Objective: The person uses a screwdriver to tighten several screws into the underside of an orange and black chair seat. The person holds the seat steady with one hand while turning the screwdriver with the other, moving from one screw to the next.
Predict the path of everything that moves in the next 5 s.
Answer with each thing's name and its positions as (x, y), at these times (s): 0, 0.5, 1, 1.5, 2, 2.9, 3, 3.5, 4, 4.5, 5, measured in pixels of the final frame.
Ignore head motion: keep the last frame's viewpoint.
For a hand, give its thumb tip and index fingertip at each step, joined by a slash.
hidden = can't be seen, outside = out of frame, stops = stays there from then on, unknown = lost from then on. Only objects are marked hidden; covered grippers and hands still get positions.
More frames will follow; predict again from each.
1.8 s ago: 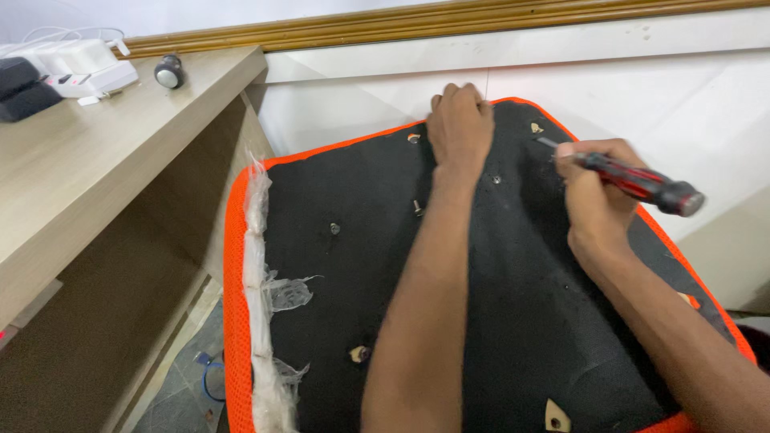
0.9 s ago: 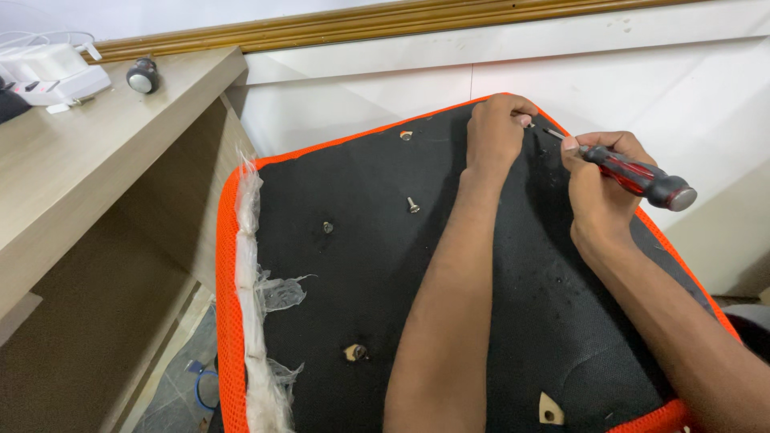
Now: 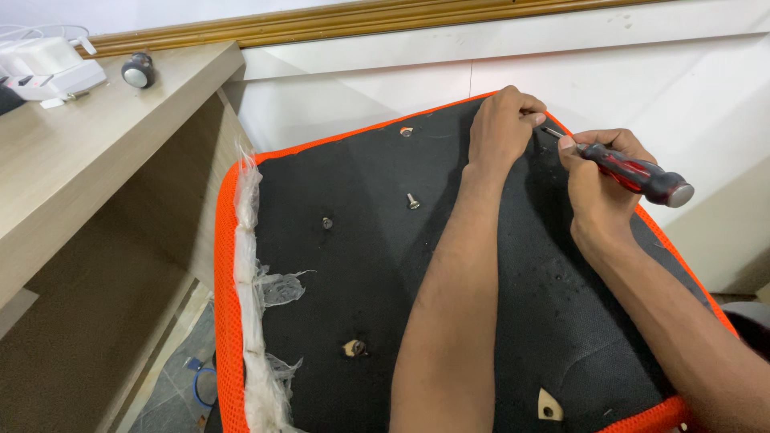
red and black screwdriver: (621, 166) (625, 166) (630, 170) (632, 167) (667, 121) (638, 75) (632, 71) (591, 44) (573, 35) (560, 40) (589, 42)
left hand: (543, 114)/(542, 112) (536, 112)/(535, 97) (524, 115)/(540, 88) (526, 117)/(541, 78) (519, 119)/(535, 86) (514, 114)/(534, 93) (518, 116)/(535, 94) (529, 102)/(541, 94) (527, 105)/(534, 98) (529, 102)/(530, 105) (530, 107)/(536, 105)
right hand: (562, 140)/(578, 143) (568, 139)/(586, 142) (573, 139)/(592, 140) (575, 137)/(594, 141) (599, 102)/(590, 121) (570, 81)/(578, 93) (567, 79)/(575, 95) (552, 72)/(560, 74) (545, 75)/(536, 78) (537, 87)/(542, 83) (548, 88)/(548, 88)

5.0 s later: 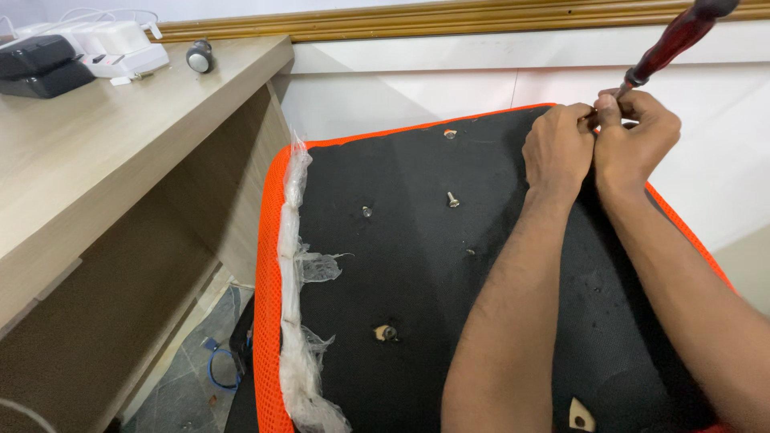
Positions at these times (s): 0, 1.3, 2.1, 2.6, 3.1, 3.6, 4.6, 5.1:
red and black screwdriver: (654, 58) (631, 65) (649, 62) (669, 64) (660, 67) (649, 64) (638, 57) (646, 58)
right hand: (605, 102)/(605, 102) (597, 103)/(606, 100) (609, 104)/(606, 94) (610, 104)/(625, 103) (608, 109)/(605, 95) (604, 109)/(603, 105) (608, 106)/(598, 96) (600, 101)/(613, 101)

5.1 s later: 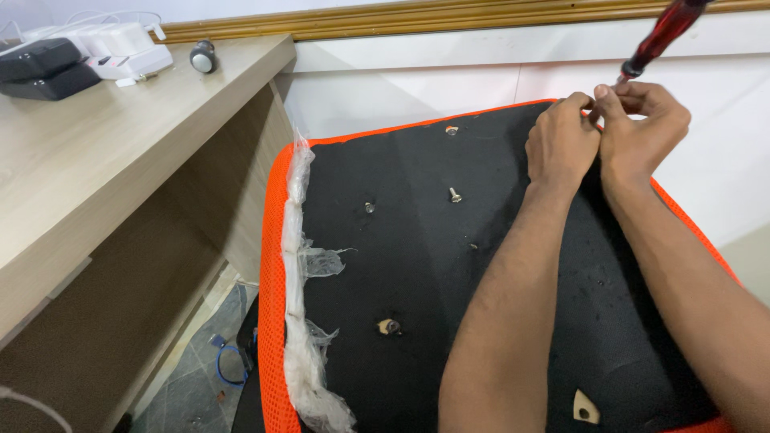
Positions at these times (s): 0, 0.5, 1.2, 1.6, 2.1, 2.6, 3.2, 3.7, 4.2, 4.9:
right hand: (602, 93)/(615, 93) (607, 94)/(602, 88) (600, 96)/(619, 99) (603, 97)/(601, 89) (604, 98)/(610, 100) (599, 92)/(616, 95) (593, 88)/(604, 79) (599, 89)/(603, 84) (592, 80)/(615, 94) (600, 91)/(608, 82)

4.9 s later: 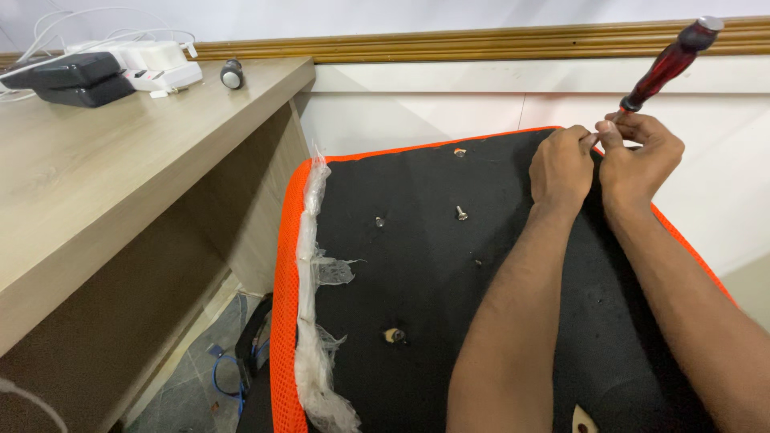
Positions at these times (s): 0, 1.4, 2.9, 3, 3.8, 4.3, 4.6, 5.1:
red and black screwdriver: (648, 84) (655, 91) (649, 87) (657, 89) (630, 91) (636, 91) (628, 91) (641, 91)
left hand: (593, 134)/(588, 140) (589, 139)/(592, 139) (592, 138)/(592, 137) (593, 141)/(592, 140) (584, 149)/(592, 141) (584, 144)/(590, 143) (586, 146)/(591, 145) (586, 140)/(584, 144)
right hand: (602, 127)/(610, 119) (607, 125)/(615, 122) (602, 127)/(619, 128) (604, 128)/(623, 130) (602, 128)/(596, 122) (600, 130)/(611, 126) (602, 131)/(601, 122) (604, 132)/(612, 131)

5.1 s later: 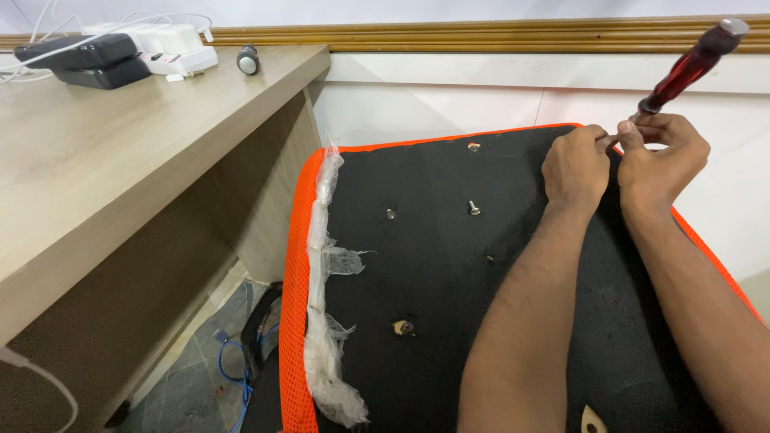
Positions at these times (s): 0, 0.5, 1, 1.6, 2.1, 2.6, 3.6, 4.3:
red and black screwdriver: (668, 87) (668, 90) (665, 93) (651, 91) (652, 92) (660, 91) (658, 91) (665, 80)
right hand: (626, 129)/(634, 127) (623, 128)/(638, 132) (615, 129)/(633, 135) (612, 131)/(617, 129) (610, 128)/(624, 132) (614, 129)/(620, 128) (621, 135)/(617, 131) (620, 123)/(620, 121)

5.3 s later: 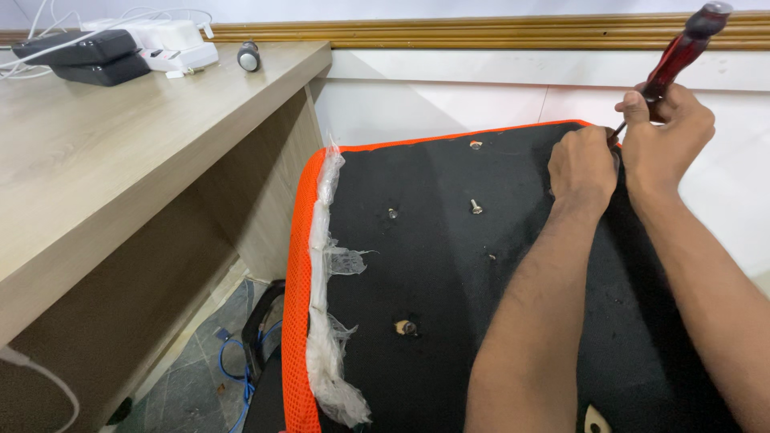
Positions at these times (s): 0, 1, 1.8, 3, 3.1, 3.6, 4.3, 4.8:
red and black screwdriver: (664, 72) (651, 78) (665, 72) (747, 130) (730, 140) (721, 155) (702, 162) (705, 130)
silver screw: (475, 207) (475, 207) (475, 207) (475, 207) (475, 207) (475, 207) (501, 200) (520, 194)
left hand: (605, 154)/(605, 150) (608, 150)/(609, 146) (605, 159)/(610, 145) (587, 191)/(568, 189) (589, 200)/(576, 187) (520, 169)/(526, 165) (513, 205)/(512, 195) (530, 181)/(528, 181)
right hand: (631, 102)/(633, 102) (630, 104)/(630, 100) (635, 104)/(638, 100) (691, 118)/(706, 122) (684, 130)/(698, 131) (679, 143)/(686, 145) (659, 155)/(663, 158) (658, 125)/(662, 136)

